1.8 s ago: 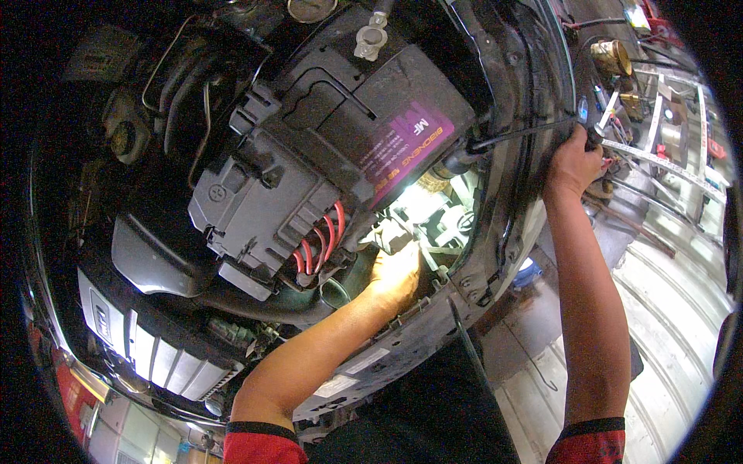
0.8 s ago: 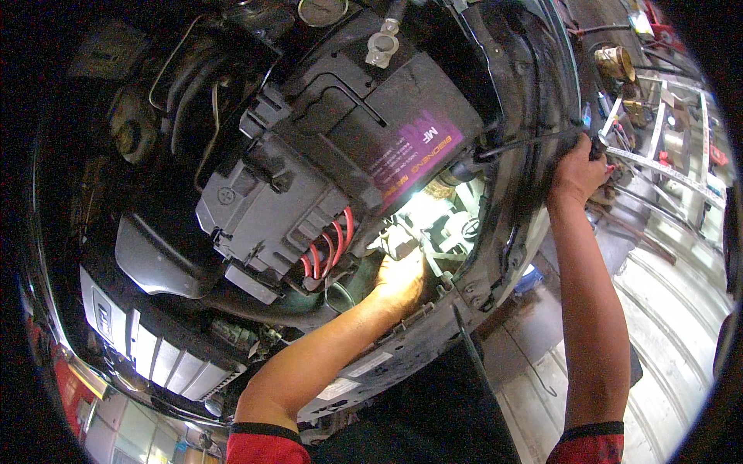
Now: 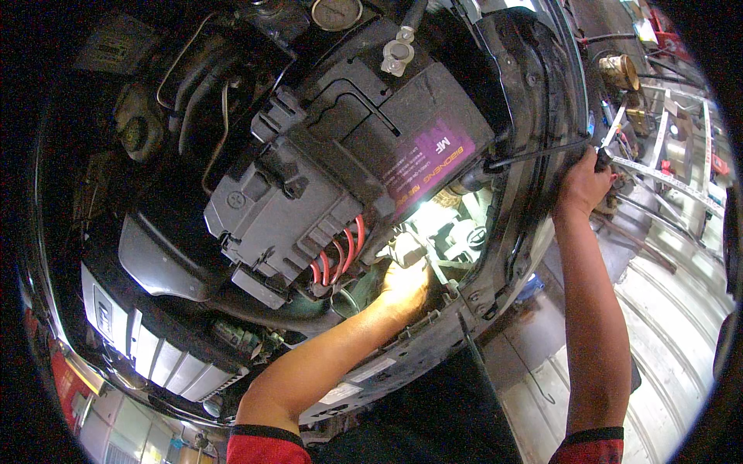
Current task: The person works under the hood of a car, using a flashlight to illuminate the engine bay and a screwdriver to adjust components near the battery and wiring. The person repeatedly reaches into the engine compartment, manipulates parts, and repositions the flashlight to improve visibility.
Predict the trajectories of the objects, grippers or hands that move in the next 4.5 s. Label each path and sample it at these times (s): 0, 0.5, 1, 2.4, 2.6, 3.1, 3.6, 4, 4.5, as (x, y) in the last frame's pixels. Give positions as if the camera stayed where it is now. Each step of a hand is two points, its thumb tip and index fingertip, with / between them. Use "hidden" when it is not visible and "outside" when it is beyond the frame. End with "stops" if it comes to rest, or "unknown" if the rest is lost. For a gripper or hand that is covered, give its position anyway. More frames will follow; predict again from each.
black-handled screwdriver: (602, 159) (601, 159) (602, 153) (606, 143) (607, 141) (604, 147) stops
left hand: (420, 273)/(424, 248) (419, 270)/(422, 247) (405, 278)/(406, 271) (420, 203)/(431, 200) (443, 226)/(443, 225) (401, 300)/(408, 293) (409, 312)/(420, 298) (410, 309)/(419, 297) (403, 294)/(415, 275)

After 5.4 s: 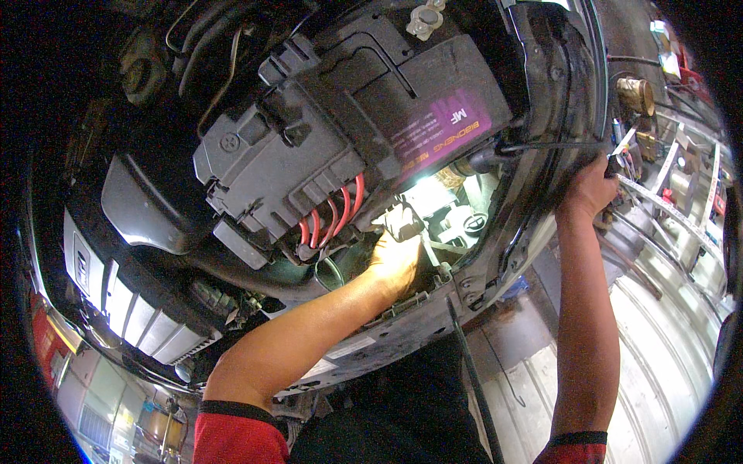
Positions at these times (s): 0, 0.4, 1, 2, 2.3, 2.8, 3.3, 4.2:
left hand: (407, 247)/(409, 222) (411, 235)/(409, 213) (423, 233)/(425, 203) (408, 249)/(414, 223) (404, 253)/(408, 226) (404, 252)/(409, 225) (408, 256)/(414, 227) (411, 251)/(419, 222)

